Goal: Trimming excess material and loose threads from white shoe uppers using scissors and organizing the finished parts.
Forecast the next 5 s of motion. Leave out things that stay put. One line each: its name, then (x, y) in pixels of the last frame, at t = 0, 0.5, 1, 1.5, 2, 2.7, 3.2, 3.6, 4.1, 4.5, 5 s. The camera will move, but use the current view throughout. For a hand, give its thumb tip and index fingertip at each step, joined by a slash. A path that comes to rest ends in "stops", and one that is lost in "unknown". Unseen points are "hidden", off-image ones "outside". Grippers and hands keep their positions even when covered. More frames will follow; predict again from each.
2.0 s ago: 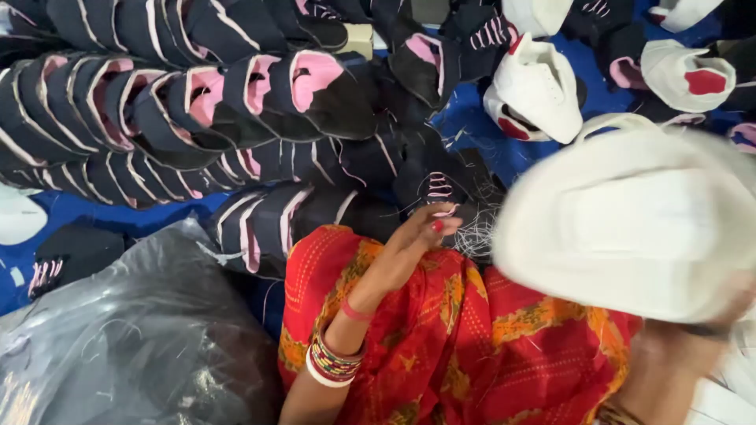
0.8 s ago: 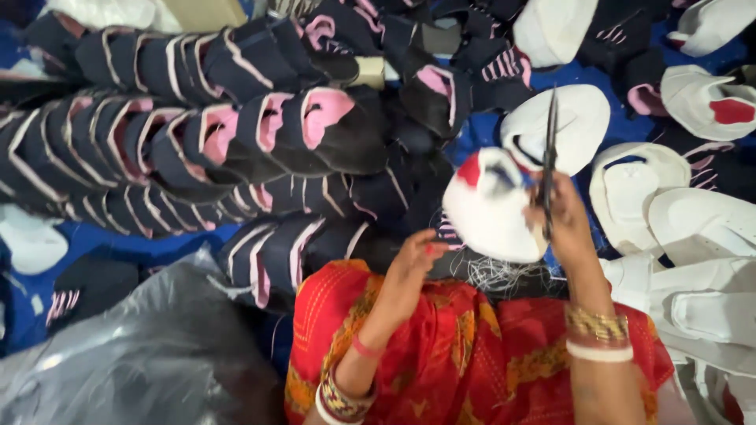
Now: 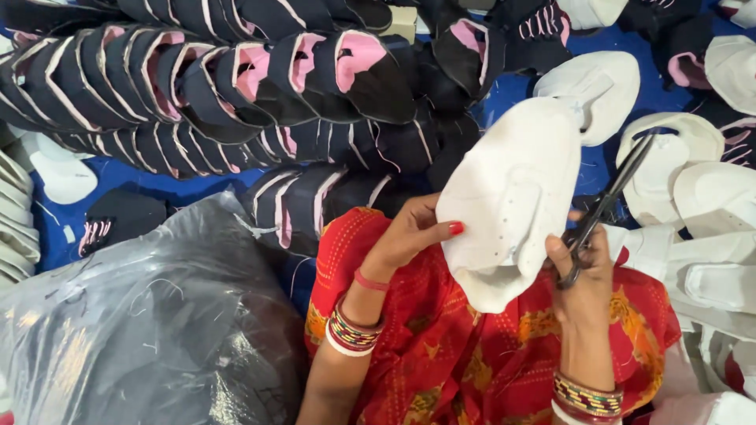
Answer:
black-handled scissors: (600, 213) (581, 235) (541, 251) (536, 255) (530, 250) (583, 222) (605, 211) (531, 249) (529, 260) (530, 265) (531, 273)
white shoe upper with red heel: (510, 203) (482, 208) (500, 211) (496, 207) (494, 208) (524, 217) (534, 189) (495, 185) (500, 195) (498, 201) (496, 201)
left hand: (455, 228)/(470, 206) (459, 206)/(464, 187) (466, 217)/(471, 196) (466, 216)/(470, 199) (472, 219)/(474, 203) (452, 233)/(475, 227) (447, 200)/(474, 191) (459, 199)/(462, 190) (464, 198)/(456, 184) stops
right hand: (556, 238)/(568, 220) (550, 261)/(588, 245) (546, 281)/(561, 255) (546, 279)/(560, 258) (539, 273)/(547, 255) (569, 240)/(538, 226) (540, 230)/(578, 200) (541, 271)/(569, 255) (578, 288)/(564, 259) (566, 289)/(563, 263) (561, 299)/(560, 271)

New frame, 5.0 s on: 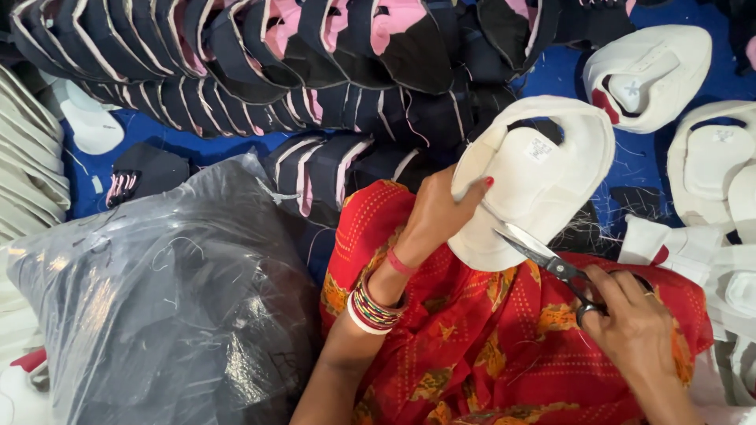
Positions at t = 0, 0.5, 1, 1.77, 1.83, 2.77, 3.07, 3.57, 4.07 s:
black-handled scissors: (558, 267) (560, 258) (553, 241) (555, 242) (566, 243) (605, 130) (616, 98) (578, 226) (617, 260)
white shoe upper with red heel: (532, 183) (545, 191) (528, 148) (539, 153) (536, 150) hidden hidden hidden hidden
white shoe upper with red heel: (647, 77) (647, 77) (647, 77) (647, 77) (647, 77) (647, 77) (708, 65) (605, 116) (568, 188)
left hand: (488, 181)/(483, 166) (495, 185)/(492, 179) (482, 176)/(489, 166) (490, 187)/(500, 165) (489, 187)/(499, 162) (497, 218)/(516, 195) (493, 213)/(513, 193) (465, 171)/(456, 146) (475, 192)/(483, 162)
right hand: (588, 297)/(590, 268) (588, 287)/(587, 262) (577, 275)/(585, 250) (566, 269)/(569, 247) (561, 270)/(567, 250) unknown

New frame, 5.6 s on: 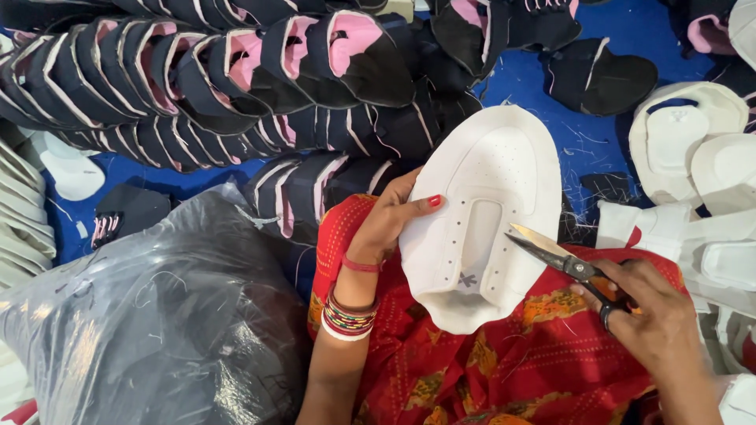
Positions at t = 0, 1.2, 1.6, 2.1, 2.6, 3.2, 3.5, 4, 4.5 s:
black-handled scissors: (571, 266) (562, 268) (543, 258) (588, 229) (581, 181) (605, 178) (579, 190) stops
white shoe upper with red heel: (482, 218) (477, 196) (469, 204) (471, 191) (516, 208) (503, 159) (492, 161) (483, 159) (490, 158)
left hand: (440, 202)/(448, 166) (409, 162)/(415, 144) (419, 162)/(426, 147) (416, 162)/(421, 144) (478, 271)/(496, 276) (465, 214)/(454, 175) (477, 218)/(453, 165) (481, 214)/(445, 147) (479, 208)/(449, 152)
right hand: (598, 293)/(603, 260) (559, 285)/(581, 262) (561, 279)/(570, 249) (565, 266)/(565, 242) (587, 199)/(549, 194) (529, 205)/(559, 172) (506, 219)/(545, 180) stops

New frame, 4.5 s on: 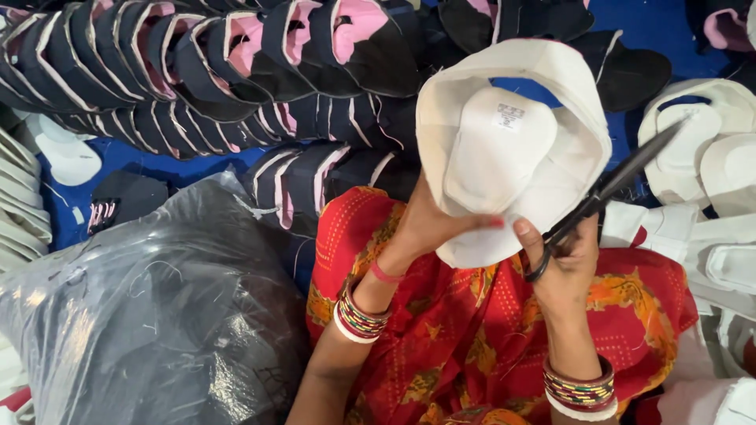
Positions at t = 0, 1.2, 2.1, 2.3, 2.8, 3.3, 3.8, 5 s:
black-handled scissors: (594, 198) (535, 214) (536, 219) (534, 216) (538, 238) (529, 244) (534, 232) (587, 212)
white shoe upper with red heel: (510, 153) (497, 138) (499, 137) (509, 138) (474, 134) (488, 141) (496, 133) (517, 161)
left hand: (491, 208)/(464, 149) (486, 189)/(447, 147) (474, 181)/(447, 144) (479, 184)/(453, 144) (455, 173)/(453, 158) (452, 178)/(456, 164) (467, 182)/(472, 173) (502, 211)/(501, 180)
right hand: (520, 221)/(560, 182) (557, 259)/(566, 223) (561, 277)/(569, 235) (555, 271)/(564, 231) (568, 281)/(571, 251) (572, 289)/(565, 252) (562, 285)/(565, 243) (542, 240)/(559, 229)

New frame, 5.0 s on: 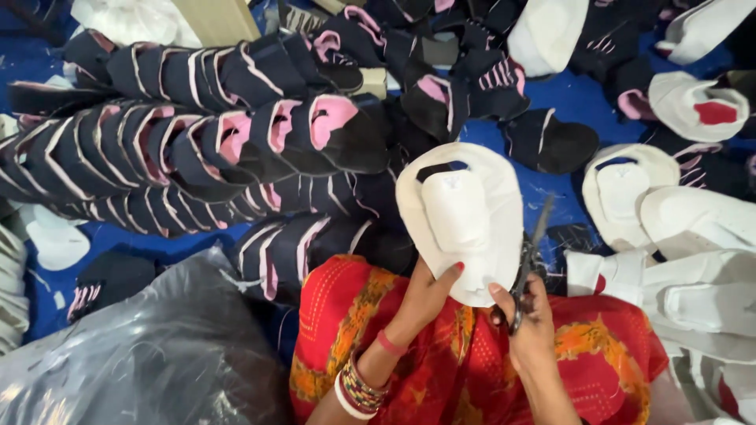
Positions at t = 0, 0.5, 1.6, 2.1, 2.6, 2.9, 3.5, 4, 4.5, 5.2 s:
black-handled scissors: (528, 260) (663, 42) hidden (542, 140) (581, 161) (459, 278) (524, 257) (528, 262) (529, 261) (562, 230)
white shoe upper with red heel: (463, 222) (656, 23) hidden hidden hidden hidden hidden hidden hidden hidden
white shoe upper with red heel: (547, 33) (547, 33) (547, 33) (538, 107) (507, 99) (420, 188) (466, 206) (466, 208) (467, 205) (494, 204)
left hand: (457, 265)/(453, 239) (458, 261)/(465, 242) (462, 248)/(468, 233) (462, 248)/(468, 235) (469, 245)/(461, 209) (429, 211)/(430, 193) (444, 214)/(452, 205) (442, 213)/(450, 205) (447, 218)/(455, 208) (432, 213)/(423, 196)
right hand: (495, 288)/(509, 278) (636, 90)/(658, 59) (704, 303)/(740, 292) (535, 163)/(559, 148) (543, 186)/(573, 184) (461, 289)/(476, 267) (520, 283)/(546, 265) (532, 287)/(550, 272) (531, 285)/(550, 268) (532, 243)/(531, 225)

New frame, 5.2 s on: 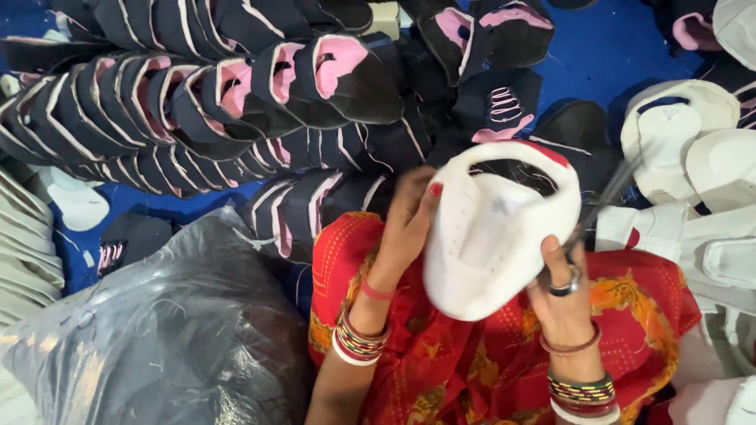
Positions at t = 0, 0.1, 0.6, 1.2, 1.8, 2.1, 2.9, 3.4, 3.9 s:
black-handled scissors: (591, 218) (635, 207) (592, 230) (508, 221) (507, 228) (527, 235) (565, 181) (592, 200) (564, 222)
white shoe upper with red heel: (501, 227) (519, 224) (451, 195) (462, 175) (484, 173) (461, 174) (491, 180) (456, 168) (466, 185)
left hand: (434, 192)/(425, 169) (445, 202)/(427, 171) (414, 206)/(442, 178) (446, 233)/(443, 168) (464, 245)/(452, 176) (442, 220)/(441, 165) (474, 247)/(450, 175) (442, 198)/(430, 160) (414, 186)/(453, 166)
right hand: (551, 235)/(553, 208) (546, 225)/(566, 200) (524, 256)/(537, 227) (510, 257)/(523, 234) (493, 236)/(509, 221) (506, 256)/(517, 245) (515, 200)/(547, 192) (557, 224)/(578, 208) (533, 248)/(529, 231)

